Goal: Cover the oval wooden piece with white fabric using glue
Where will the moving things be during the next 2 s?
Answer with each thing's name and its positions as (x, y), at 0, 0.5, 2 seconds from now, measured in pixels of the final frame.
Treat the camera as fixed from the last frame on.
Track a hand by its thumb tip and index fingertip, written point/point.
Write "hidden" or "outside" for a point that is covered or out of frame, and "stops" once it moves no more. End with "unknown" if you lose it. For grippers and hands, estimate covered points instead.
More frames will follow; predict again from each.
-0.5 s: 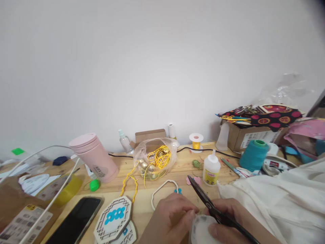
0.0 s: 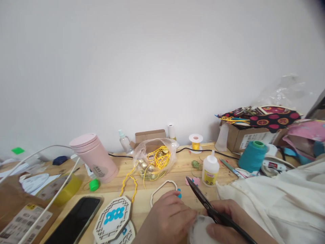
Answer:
oval wooden piece with white fabric: (202, 230) (202, 230) (194, 229)
left hand: (194, 217)/(198, 219) (193, 213)/(194, 221) (193, 205)/(196, 201)

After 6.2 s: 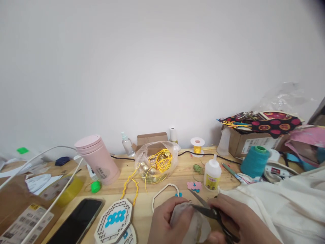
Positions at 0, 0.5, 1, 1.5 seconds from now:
left hand: (192, 206)/(193, 208) (194, 215)/(201, 218) (192, 212)/(200, 216) unknown

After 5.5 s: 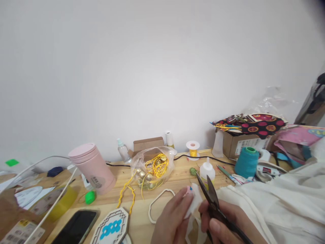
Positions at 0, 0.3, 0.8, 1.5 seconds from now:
black scissors: (216, 209) (220, 211) (219, 207) (208, 215)
oval wooden piece with white fabric: (188, 207) (196, 214) (186, 219) (176, 217)
left hand: (190, 213)/(191, 196) (202, 229)/(201, 203) (190, 210)/(183, 201) (182, 203)/(165, 183)
right hand: (209, 221)/(203, 222) (206, 218)/(199, 209) (207, 214)/(206, 214) (209, 227)/(202, 211)

